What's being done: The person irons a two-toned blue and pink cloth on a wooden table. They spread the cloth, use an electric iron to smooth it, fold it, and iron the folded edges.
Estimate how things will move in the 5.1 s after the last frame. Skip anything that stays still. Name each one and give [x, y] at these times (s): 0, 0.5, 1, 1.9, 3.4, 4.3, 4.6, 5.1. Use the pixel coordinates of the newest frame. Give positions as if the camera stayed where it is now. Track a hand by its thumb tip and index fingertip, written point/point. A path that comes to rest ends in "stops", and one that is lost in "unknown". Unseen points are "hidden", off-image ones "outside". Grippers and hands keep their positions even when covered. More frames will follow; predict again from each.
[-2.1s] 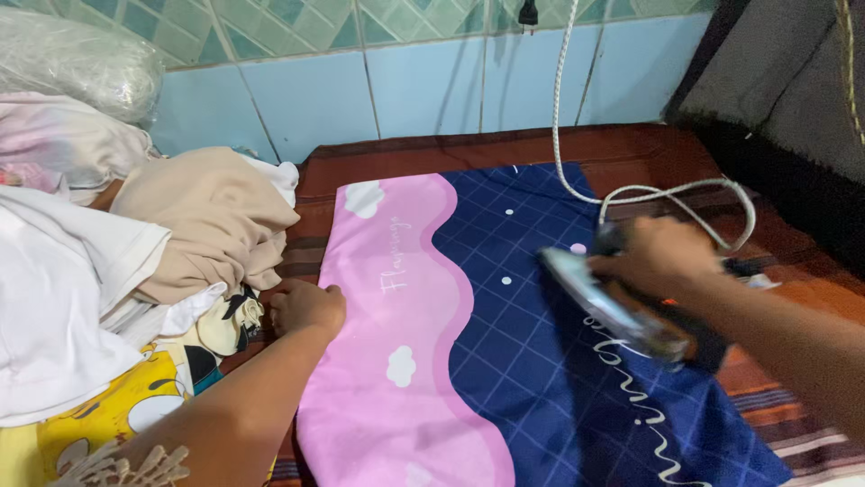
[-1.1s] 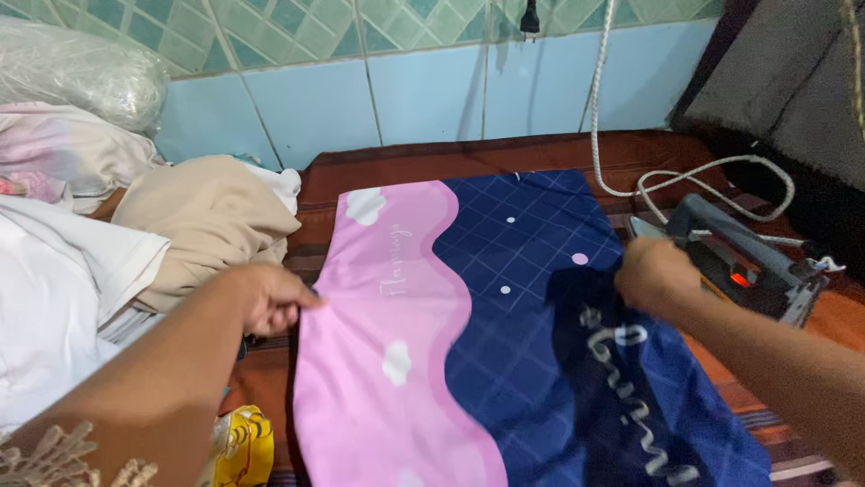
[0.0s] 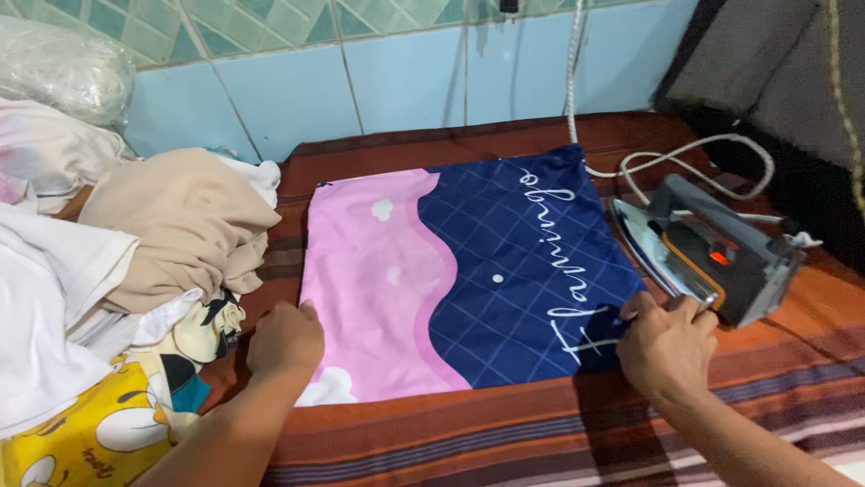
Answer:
grey and orange electric iron: [705, 254] [705, 254] [692, 251] [654, 286] [454, 272] [366, 335] [363, 349] [362, 421]
left hand: [310, 303]/[292, 320] [282, 334]/[264, 322] [438, 332]/[415, 287] [407, 316]/[396, 279] [311, 319]/[293, 296] [318, 394]/[320, 386] [277, 374]/[269, 378] [305, 290]/[292, 282]
right hand: [641, 328]/[630, 311] [663, 345]/[646, 353] [645, 205]/[698, 187] [600, 237]/[639, 243] [409, 258]/[445, 242] [330, 316]/[372, 290] [317, 343]/[356, 311] [314, 417]/[350, 375]

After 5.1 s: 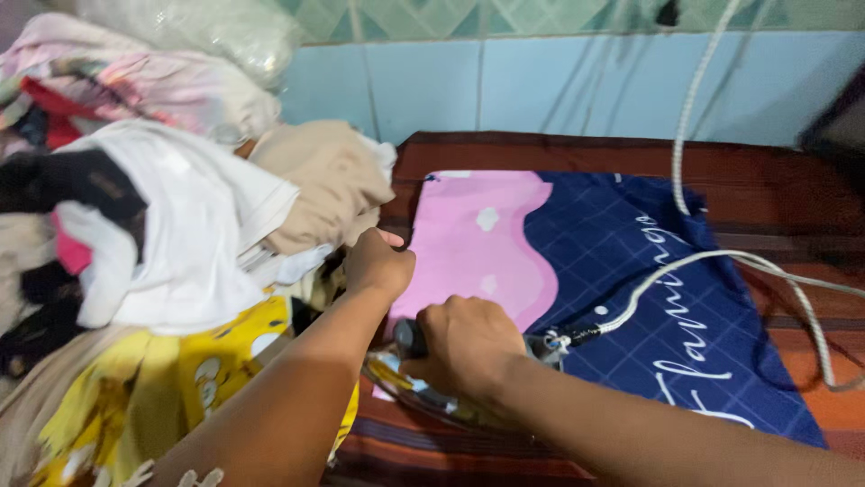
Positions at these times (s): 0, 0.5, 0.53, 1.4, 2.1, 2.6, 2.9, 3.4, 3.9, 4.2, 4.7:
pink and navy Flamingo cloth: [574, 295] [574, 295] [574, 295] [574, 295] [574, 295] [568, 283] [562, 281] [564, 271] [602, 94] [541, 256] [544, 298]
grey and orange electric iron: [459, 386] [784, 386] [808, 392] [575, 292] [833, 332] [830, 324] stops
left hand: [406, 255]/[394, 245] [468, 295]/[448, 257] [469, 296]/[448, 257] [413, 271]/[407, 229] [412, 250]/[392, 234] [443, 200]/[445, 206] [440, 186]/[444, 193] [419, 127]/[422, 139] [386, 67]/[399, 88] [382, 264]/[374, 272] [375, 289]/[355, 300]
right hand: [410, 371]/[445, 342] [734, 337]/[763, 346] [745, 334]/[789, 350] [526, 255]/[568, 252] [780, 268]/[855, 267] [680, 223]/[703, 244] [695, 198]/[719, 208] [763, 144]/[755, 144] [858, 113]/[830, 116] [749, 328]/[729, 322] [732, 395]/[731, 396]

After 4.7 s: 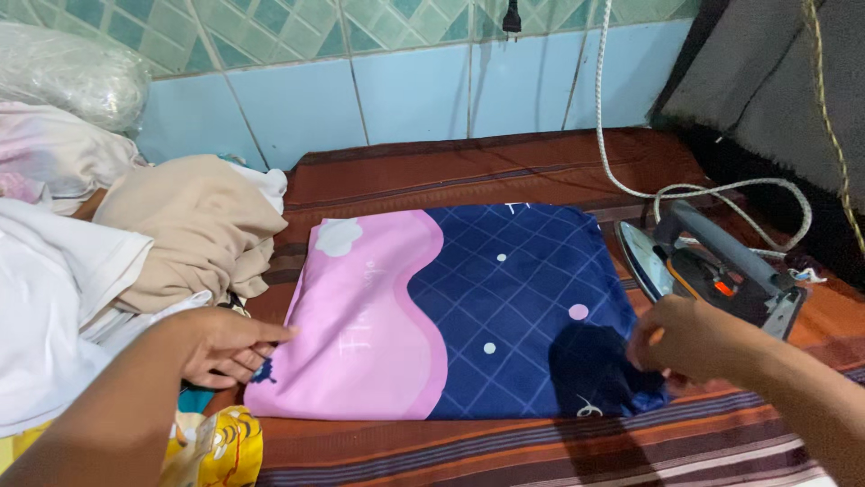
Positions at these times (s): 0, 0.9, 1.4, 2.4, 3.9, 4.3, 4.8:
grey and orange electric iron: [710, 275] [710, 275] [710, 275] [710, 275] [650, 308] [597, 326] [616, 252]
left hand: [290, 338]/[271, 355] [334, 226]/[338, 237] [336, 227]/[334, 231] [394, 291]/[373, 257] [446, 290]/[442, 258] stops
right hand: [641, 364]/[642, 365] [576, 216]/[574, 205] [576, 226]/[592, 229] [508, 336]/[543, 284] [611, 250]/[646, 256] [564, 276]/[603, 284] [579, 208]/[616, 212]

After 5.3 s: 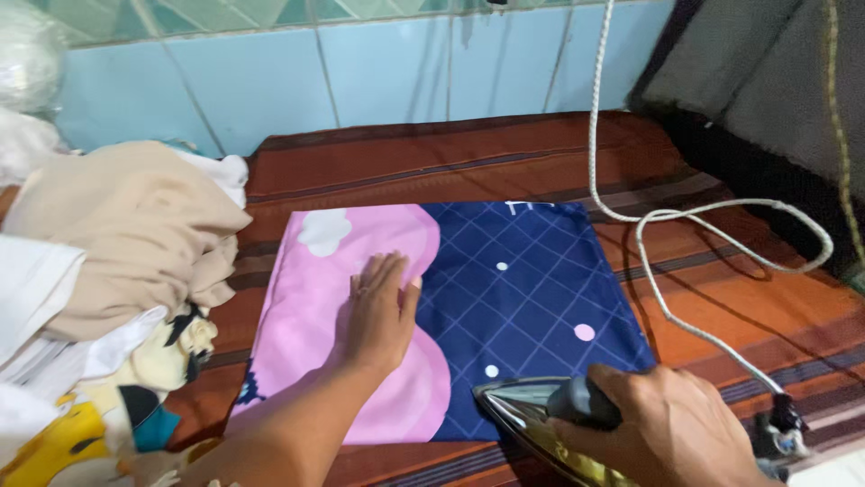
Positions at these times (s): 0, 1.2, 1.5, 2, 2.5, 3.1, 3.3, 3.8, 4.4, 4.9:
grey and orange electric iron: [588, 436] [379, 347] [361, 463] [378, 466] [376, 283] [425, 255] [535, 250] [554, 290] [528, 415] [707, 312]
left hand: [414, 284]/[400, 257] [267, 361]/[250, 371] [215, 378]/[212, 379] [239, 324]/[235, 316] [268, 333]/[274, 330] [333, 282]/[320, 244] [365, 277]/[338, 242] [308, 286]/[289, 245] [393, 293]/[382, 261] [461, 299]/[437, 266]
right hand: [555, 417]/[594, 398] [321, 326]/[366, 291] [309, 441]/[344, 397] [330, 453]/[366, 404] [338, 267]/[366, 239] [389, 232]/[413, 212] [490, 217]/[524, 205] [502, 251]/[536, 241] [473, 373]/[505, 354] [642, 259]/[687, 254]

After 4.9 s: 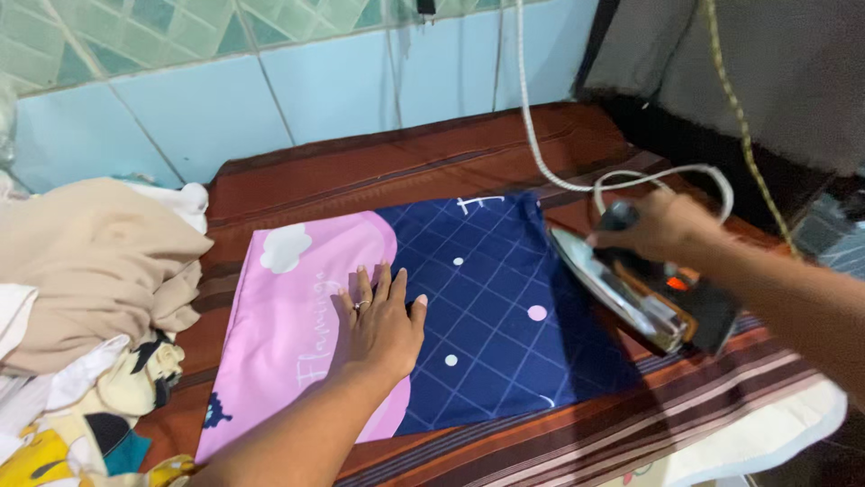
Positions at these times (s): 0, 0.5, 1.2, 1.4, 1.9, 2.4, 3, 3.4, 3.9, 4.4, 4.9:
pink and navy Flamingo cloth: [406, 318] [406, 318] [406, 318] [406, 318] [423, 318] [415, 338] [404, 339] [390, 347] [398, 350] [405, 336] [411, 316]
grey and orange electric iron: [649, 287] [539, 297] [661, 242] [665, 234] stops
left hand: [420, 300]/[397, 271] [428, 304]/[409, 273] [418, 299]/[391, 267] [413, 296]/[379, 266] [433, 317]/[416, 287] [353, 257]/[390, 273] [334, 290]/[333, 304] [345, 381]/[345, 364] [333, 274]/[328, 286] [364, 232]/[342, 202] [440, 206]/[429, 198]
right hand: [591, 243]/[635, 233] [490, 254]/[526, 248] [609, 193]/[659, 163] [561, 278]/[594, 271] [574, 251]/[572, 265] [409, 264]/[425, 198] [494, 315]/[496, 312] [493, 373]/[476, 345] [478, 310]/[467, 300] [488, 317]/[478, 319] [493, 325]/[478, 325]

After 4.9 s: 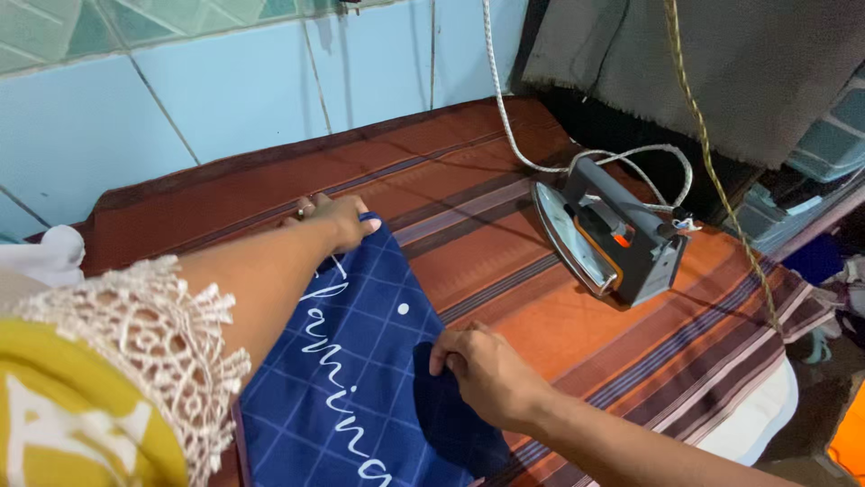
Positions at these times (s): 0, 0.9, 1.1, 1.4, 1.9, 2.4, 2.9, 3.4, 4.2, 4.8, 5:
pink and navy Flamingo cloth: [358, 368] [355, 392] stops
grey and orange electric iron: [611, 237] [502, 274] [384, 411] [308, 348] [351, 307] [384, 394] [307, 433] outside outside [560, 300] [578, 289]
left hand: [376, 223]/[362, 213] [253, 362]/[220, 373] [257, 366]/[227, 372] [264, 372]/[231, 371] [258, 384]/[226, 380] [233, 385]/[212, 384] outside/[229, 474] [169, 408]/[149, 411] [264, 363]/[253, 355] [222, 475]/[272, 423] outside/[275, 431]
right hand: [453, 361]/[437, 364] [458, 231]/[501, 227] [339, 360]/[378, 326] [262, 309]/[313, 278] [300, 271]/[345, 240] [333, 356]/[383, 322] [240, 407]/[303, 353] outside outside [500, 269]/[542, 233] [505, 330]/[491, 286]

